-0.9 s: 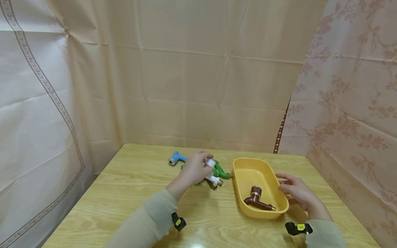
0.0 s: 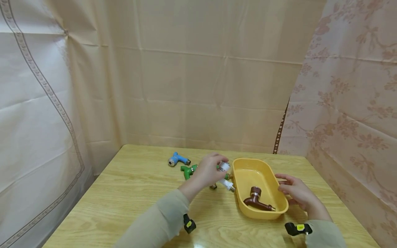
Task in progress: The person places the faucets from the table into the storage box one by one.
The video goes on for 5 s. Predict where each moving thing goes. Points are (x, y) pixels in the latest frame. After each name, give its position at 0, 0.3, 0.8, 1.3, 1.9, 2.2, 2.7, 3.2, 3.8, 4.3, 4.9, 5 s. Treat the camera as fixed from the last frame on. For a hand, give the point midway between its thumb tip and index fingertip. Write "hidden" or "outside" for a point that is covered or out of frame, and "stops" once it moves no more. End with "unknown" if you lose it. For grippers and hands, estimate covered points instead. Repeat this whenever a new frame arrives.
white faucet: (223, 176) (230, 178) (238, 180) (246, 181) (256, 186) (257, 190) (259, 194) (254, 201) stops
left hand: (229, 166) (235, 169) (242, 170) (249, 171) (258, 177) (261, 180) (263, 185) (265, 185) (261, 183) (255, 178) (246, 170) (244, 169)

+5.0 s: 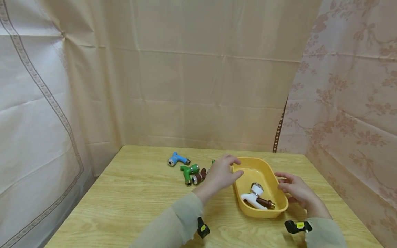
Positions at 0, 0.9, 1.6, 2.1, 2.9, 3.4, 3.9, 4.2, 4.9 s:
left hand: (243, 168) (219, 155) (199, 151) (189, 151) (182, 155) (179, 157) (179, 159) (177, 159) (175, 159)

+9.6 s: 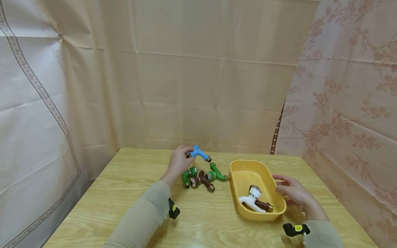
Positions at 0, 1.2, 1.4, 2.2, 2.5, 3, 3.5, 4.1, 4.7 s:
blue faucet: (198, 152) (217, 156) (222, 157) (234, 162) (238, 164) (244, 167) (242, 169) (243, 170) (242, 178)
left hand: (195, 154) (215, 158) (218, 159) (230, 163) (234, 165) (240, 168) stops

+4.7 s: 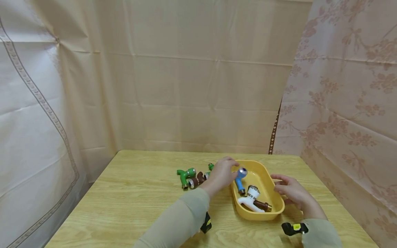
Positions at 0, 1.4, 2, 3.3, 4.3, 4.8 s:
blue faucet: (240, 178) (250, 179) stops
left hand: (239, 169) (236, 165) (230, 158) (206, 154) (196, 160) (195, 164)

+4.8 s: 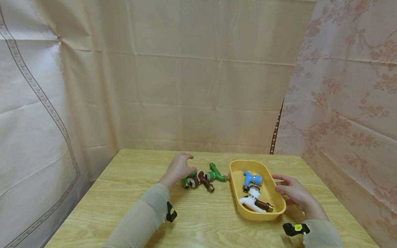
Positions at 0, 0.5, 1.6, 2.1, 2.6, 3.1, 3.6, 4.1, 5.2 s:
green faucet: (187, 178) (187, 178) (188, 176) (188, 175) (188, 175) (188, 174) (188, 173) (189, 172) (196, 168)
left hand: (196, 163) (195, 166) (194, 170) (194, 172) (194, 171) (194, 171) (194, 170) (194, 167) (203, 164)

